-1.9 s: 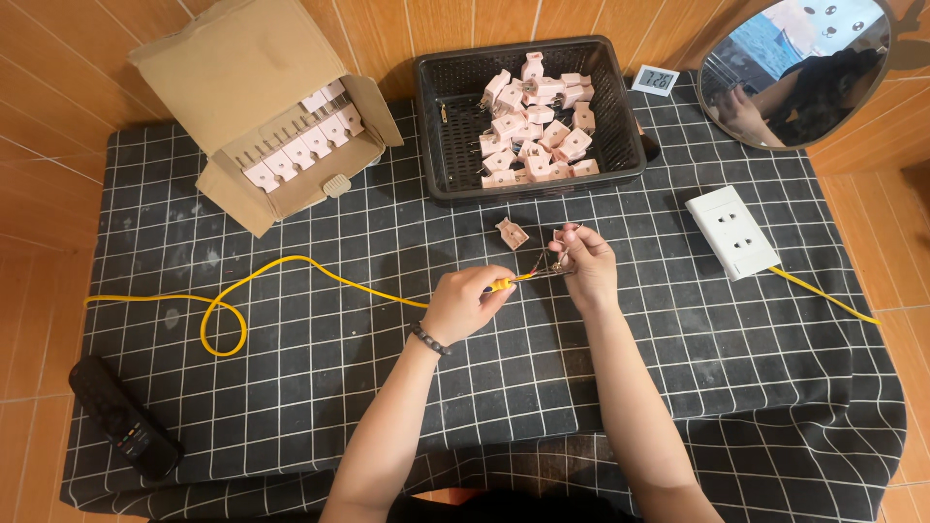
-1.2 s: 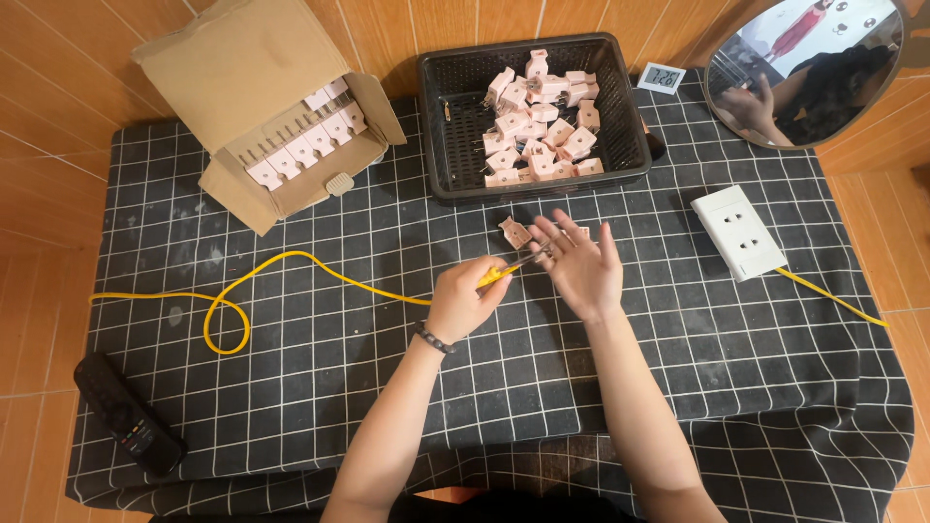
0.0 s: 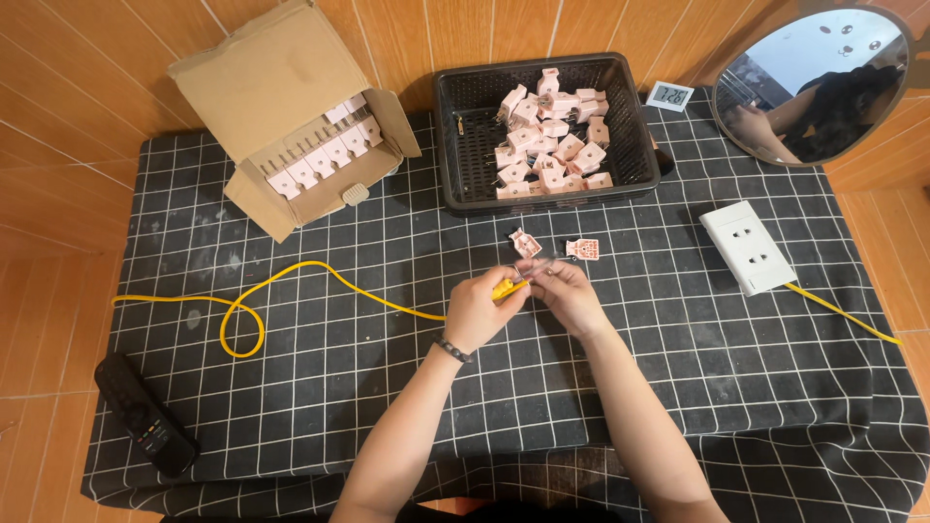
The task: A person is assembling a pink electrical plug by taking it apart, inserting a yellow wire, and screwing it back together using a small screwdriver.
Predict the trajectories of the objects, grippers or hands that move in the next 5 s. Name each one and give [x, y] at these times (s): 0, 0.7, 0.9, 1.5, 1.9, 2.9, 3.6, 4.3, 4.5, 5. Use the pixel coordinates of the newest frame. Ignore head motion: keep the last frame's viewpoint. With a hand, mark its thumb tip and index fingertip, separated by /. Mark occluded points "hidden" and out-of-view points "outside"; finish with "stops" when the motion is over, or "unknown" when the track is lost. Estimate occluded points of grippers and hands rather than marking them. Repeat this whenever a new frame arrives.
yellow-handled screwdriver: [507, 289] [518, 287] [521, 288] [541, 290] [565, 285] [553, 293] [568, 298] [483, 269] stops
left hand: [525, 290]/[516, 280] [519, 291]/[532, 270] [516, 292]/[535, 272] [516, 296]/[543, 280] [518, 297]/[544, 283] [510, 300]/[539, 286] [526, 306]/[553, 292] [486, 275]/[500, 249] [491, 280]/[488, 260] [483, 276]/[481, 270]
right hand: [534, 272]/[524, 268] [564, 253]/[562, 247] [569, 249]/[567, 242] [566, 254]/[565, 248] [559, 264]/[555, 259] [554, 258]/[551, 261] [559, 257]/[552, 252] [571, 252]/[566, 245] [572, 252]/[568, 246] [565, 256]/[564, 252]

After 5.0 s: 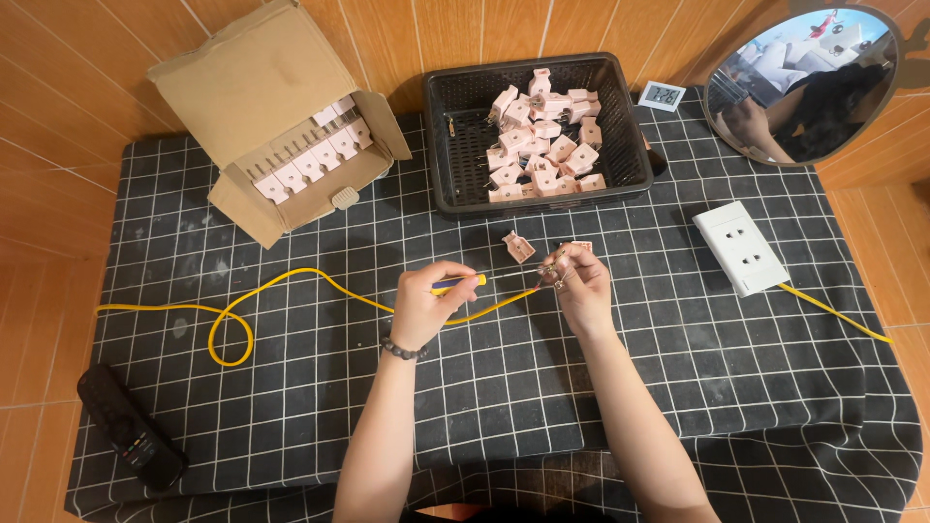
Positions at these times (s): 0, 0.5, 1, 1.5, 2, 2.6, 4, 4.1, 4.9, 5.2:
yellow-handled screwdriver: [474, 280] [472, 282] [471, 276] [469, 280] [472, 277] [473, 282] [467, 260] [452, 252] [434, 268] [434, 268]
left hand: [477, 280]/[475, 274] [474, 278]/[472, 277] [469, 272]/[470, 271] [469, 274]/[473, 267] [477, 280]/[485, 269] [470, 276]/[473, 261] [460, 262]/[469, 255] [447, 255]/[451, 247] [507, 289]/[511, 279] [504, 282]/[506, 273]
right hand: [560, 259]/[559, 254] [552, 260]/[552, 258] [546, 263]/[546, 259] [546, 262]/[546, 260] [551, 258]/[551, 257] [547, 260]/[546, 259] [554, 256]/[553, 253] [555, 254]/[554, 251] [586, 243]/[588, 240] [559, 264]/[595, 234]

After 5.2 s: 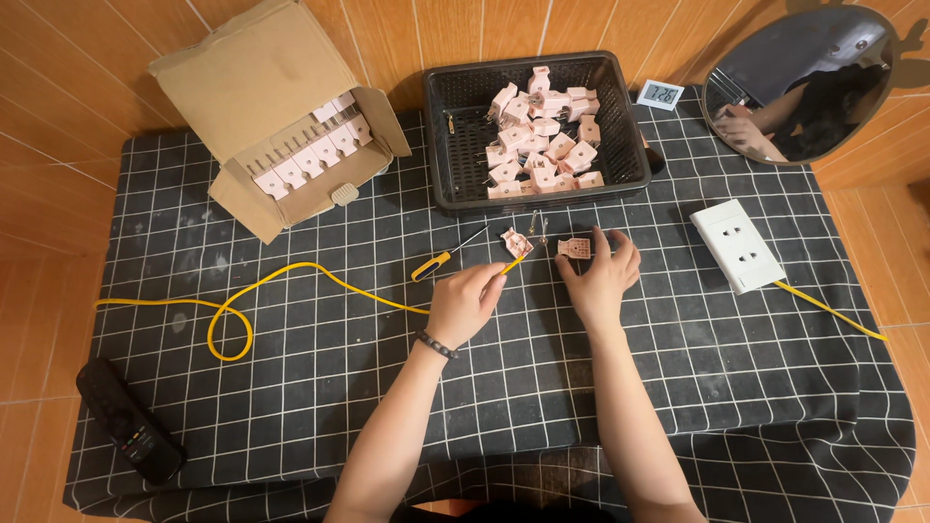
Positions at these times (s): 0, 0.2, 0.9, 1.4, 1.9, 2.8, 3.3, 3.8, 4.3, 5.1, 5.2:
yellow electrical wire: [305, 264] [304, 264] [304, 265] [307, 268] [308, 266] [310, 272] [323, 285] [312, 277] [310, 278] [313, 289] [313, 291]
pink plug base half: [575, 248] [574, 249] [583, 240] [563, 245] [547, 249] [548, 255] [551, 254] [524, 274] [512, 292] [512, 306] [512, 310]
left hand: [504, 278]/[507, 269] [504, 278]/[506, 270] [509, 283]/[511, 275] [513, 286]/[516, 274] [506, 285]/[524, 261] [513, 294]/[531, 270] [523, 306]/[545, 278] [503, 278]/[510, 255] [503, 282]/[511, 280] stops
right hand: [559, 261]/[595, 232] [561, 262]/[592, 242] [581, 254]/[580, 220] [564, 251]/[560, 239] [547, 259]/[543, 236] [548, 250]/[543, 242] [560, 247]/[545, 240] [527, 264]/[512, 266] [508, 278]/[497, 287] [504, 305]/[498, 308] [507, 309]/[499, 311]

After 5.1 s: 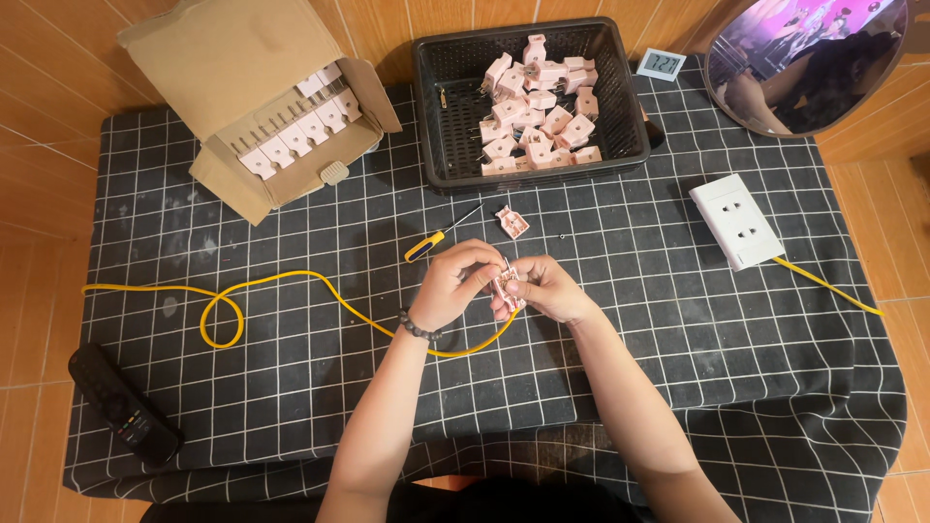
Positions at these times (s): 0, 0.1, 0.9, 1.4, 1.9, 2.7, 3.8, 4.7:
pink plug base half: [509, 286] [509, 291] [514, 257] [516, 258] [493, 294] [499, 280] [499, 276] [515, 250]
pink plug cover half: [511, 222] [511, 222] [511, 222] [511, 222] [512, 222] [501, 237] [485, 243] [506, 236]
left hand: [498, 263]/[504, 265] [497, 264]/[501, 263] [515, 281]/[515, 238] [513, 286]/[513, 232] [509, 284]/[525, 240] [498, 260]/[505, 243] [472, 238]/[466, 229] [501, 258]/[506, 241]
right hand: [501, 286]/[495, 289] [504, 289]/[497, 291] [506, 257]/[502, 255] [511, 251]/[506, 253] [490, 297]/[475, 293] [494, 279]/[482, 279] [494, 274]/[484, 274] [512, 242]/[505, 239]

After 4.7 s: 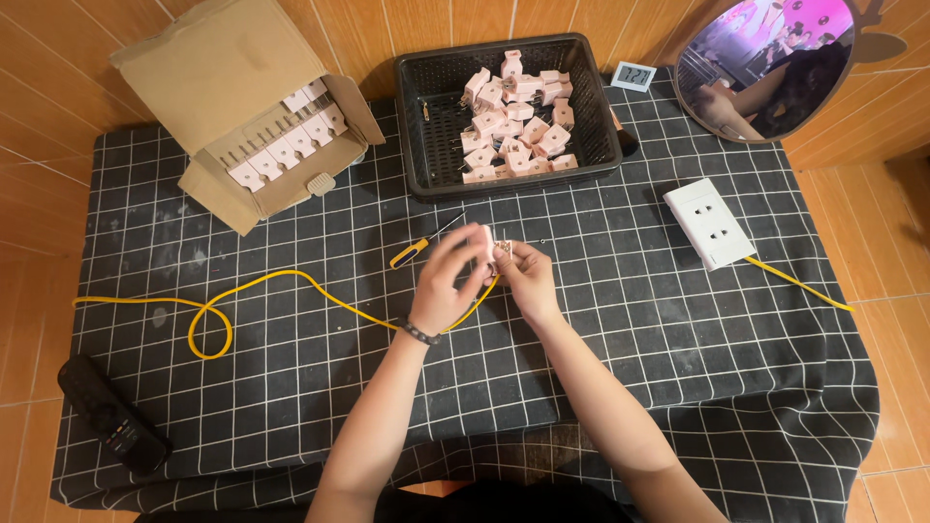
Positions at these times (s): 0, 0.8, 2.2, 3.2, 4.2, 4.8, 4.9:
pink plug base half: [498, 257] [497, 256] [461, 250] [471, 257] [487, 265] stops
pink plug cover half: [487, 243] [494, 249] [459, 245] [470, 252] [487, 262] stops
left hand: [483, 264]/[487, 247] [486, 265]/[505, 253] [453, 237]/[456, 231] [468, 244]/[468, 236] [483, 255]/[490, 250] stops
right hand: [496, 249]/[489, 247] [497, 260]/[487, 235] [541, 239]/[539, 230] [540, 244]/[543, 241] [497, 258]/[500, 237] [490, 266]/[490, 237] [487, 267]/[490, 238]

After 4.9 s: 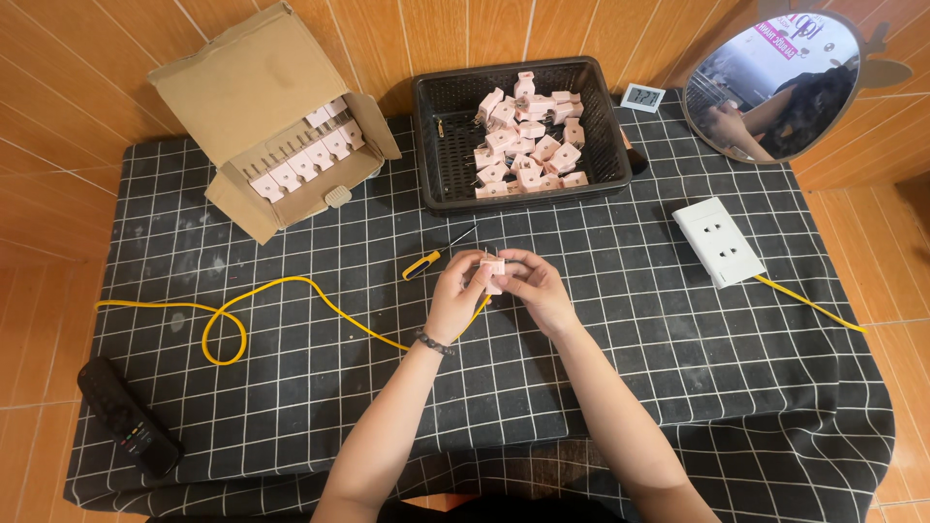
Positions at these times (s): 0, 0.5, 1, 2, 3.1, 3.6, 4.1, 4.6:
pink plug base half: [493, 276] [493, 271] [490, 296] [498, 284] [496, 270] [493, 273] [491, 271] [503, 262]
pink plug cover half: [493, 273] [493, 269] [490, 294] [498, 282] [496, 268] [493, 271] [491, 270] [503, 261]
left hand: [488, 265]/[493, 260] [488, 264]/[492, 259] [509, 302]/[505, 280] [482, 283]/[482, 285] [490, 272]/[488, 273] [494, 274]/[488, 275] [488, 271]/[482, 249] [428, 263]/[436, 245]
right hand: [495, 280]/[498, 251] [487, 287]/[495, 251] [488, 310]/[493, 284] [488, 295]/[497, 274] [490, 279]/[498, 256] [490, 284]/[498, 259] [488, 286]/[496, 261] [496, 276]/[506, 252]

